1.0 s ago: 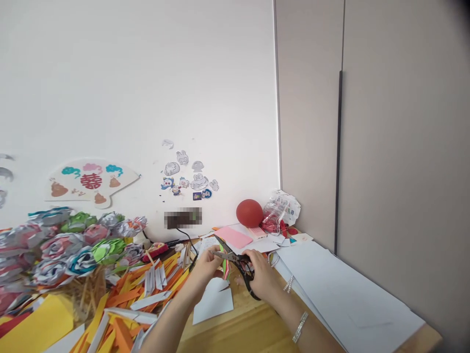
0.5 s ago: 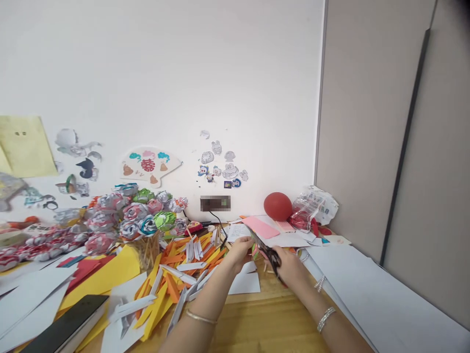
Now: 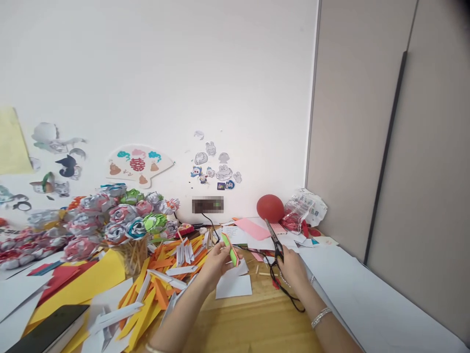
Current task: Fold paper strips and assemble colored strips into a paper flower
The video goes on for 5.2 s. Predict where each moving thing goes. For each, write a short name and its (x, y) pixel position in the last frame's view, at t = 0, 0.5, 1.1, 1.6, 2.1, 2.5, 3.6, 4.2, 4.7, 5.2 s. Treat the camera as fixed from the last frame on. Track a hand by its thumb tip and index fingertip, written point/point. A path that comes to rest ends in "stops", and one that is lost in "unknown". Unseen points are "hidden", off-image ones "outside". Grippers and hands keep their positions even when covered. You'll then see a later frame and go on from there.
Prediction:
bundle of colored folded paper strips (paper flower): (231, 251) (227, 266) (230, 267) (233, 276) (232, 280) (234, 278) (233, 277) (226, 275) (231, 283) (231, 285)
left hand: (233, 244)/(231, 249) (232, 263)/(232, 262) (233, 270)/(231, 259) (236, 279)/(235, 285) (238, 282)/(236, 289) (236, 282)/(234, 292) (236, 270)/(234, 290) (229, 265)/(232, 270) (236, 295)/(239, 286) unknown
right hand: (283, 257)/(282, 249) (228, 270)/(224, 263) (239, 269)/(232, 271) (242, 269)/(239, 278) (239, 272)/(240, 281) (239, 273)/(242, 282) (242, 272)/(238, 254) (229, 291)/(234, 267) (238, 292)/(236, 279) (240, 296)/(236, 283)

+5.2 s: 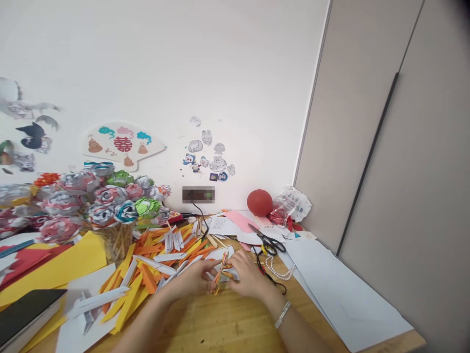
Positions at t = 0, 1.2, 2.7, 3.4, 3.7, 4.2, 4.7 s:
right hand: (228, 282)/(226, 270) (221, 281)/(220, 274) (226, 272)/(225, 271) (223, 274)/(221, 273) (225, 275)/(221, 278) (223, 274)/(223, 282) (224, 268)/(222, 273)

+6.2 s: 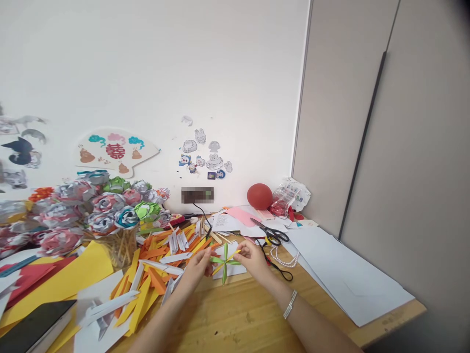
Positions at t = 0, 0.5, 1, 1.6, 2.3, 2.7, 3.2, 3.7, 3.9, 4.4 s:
bundle of colored folded paper strips (paper flower): (225, 262) (225, 263) (228, 271) (228, 262) (224, 266) (225, 269) (223, 273) (226, 268) (226, 269) (225, 274)
left hand: (214, 248)/(219, 257) (218, 262)/(222, 260) (221, 271)/(221, 278) (223, 263)/(226, 262) (223, 263)/(224, 255) (224, 258)/(222, 250) (223, 260)/(222, 252) (225, 272)/(223, 252) (221, 270)/(224, 262) (217, 277)/(223, 280)
right hand: (234, 256)/(238, 252) (236, 254)/(239, 252) (234, 265)/(230, 267) (233, 257)/(233, 257) (225, 266)/(226, 253) (229, 272)/(220, 257) (229, 276)/(225, 266) (230, 267)/(234, 270) (228, 268)/(232, 269) (228, 273)/(232, 275)

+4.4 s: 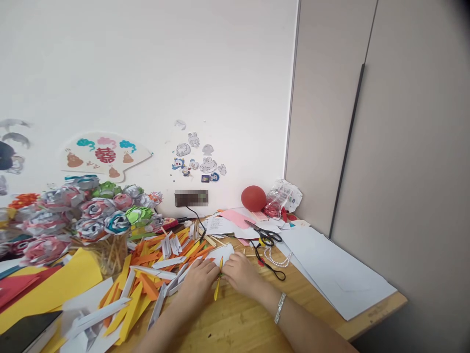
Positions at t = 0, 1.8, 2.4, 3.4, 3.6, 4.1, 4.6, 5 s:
bundle of colored folded paper strips (paper flower): (219, 277) (211, 280) (213, 274) (216, 270) (216, 270) (218, 263) (219, 264) (217, 267)
left hand: (210, 280)/(217, 283) (212, 256)/(214, 258) (212, 266)/(210, 267) (212, 268)/(215, 262) (211, 267)/(217, 266) (213, 267)/(215, 265) (213, 268)/(216, 265) (215, 269)/(214, 273)
right hand: (222, 276)/(226, 277) (222, 278)/(223, 275) (223, 268)/(225, 274) (218, 269)/(218, 266) (218, 270)/(218, 267) (222, 265)/(220, 261) (222, 268)/(218, 265) (219, 268)/(219, 269)

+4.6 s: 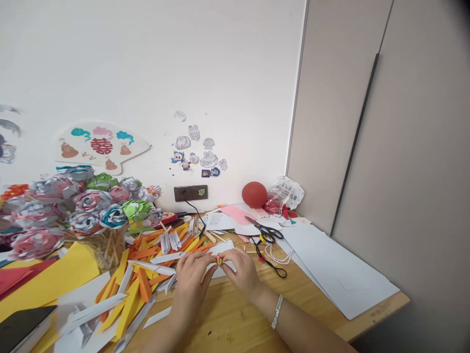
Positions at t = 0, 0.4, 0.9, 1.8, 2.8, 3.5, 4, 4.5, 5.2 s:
bundle of colored folded paper strips (paper flower): (220, 261) (218, 264) (220, 271) (219, 288) (215, 291) (214, 289) (214, 294) (216, 268) (218, 277)
left hand: (213, 265)/(216, 262) (215, 266)/(214, 270) (215, 270)/(216, 271) (216, 279)/(214, 281) unknown
right hand: (222, 264)/(219, 262) (220, 265)/(220, 266) (220, 269)/(221, 269) (218, 282)/(220, 275) (217, 280)/(212, 284) (216, 283)/(211, 285) (213, 289)/(212, 289) (230, 251)/(230, 252) (221, 265)/(216, 257)

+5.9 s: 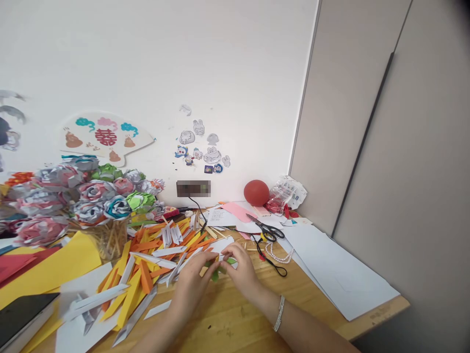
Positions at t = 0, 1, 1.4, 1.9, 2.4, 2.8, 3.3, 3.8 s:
bundle of colored folded paper strips (paper flower): (220, 264) (219, 268) (218, 270) (219, 270) (219, 271) (218, 270) (218, 272) (217, 289)
left hand: (217, 262)/(218, 258) (219, 267)/(216, 265) (220, 268)/(218, 266) (220, 267)/(217, 267) (219, 268)/(217, 266) (220, 268)/(217, 266) (220, 273)/(216, 275) (221, 270)/(214, 274)
right hand: (222, 262)/(221, 257) (223, 267)/(220, 266) (223, 269)/(220, 266) (223, 269)/(220, 267) (223, 269)/(220, 267) (223, 269)/(220, 267) (223, 272)/(220, 272) (215, 279)/(223, 271)

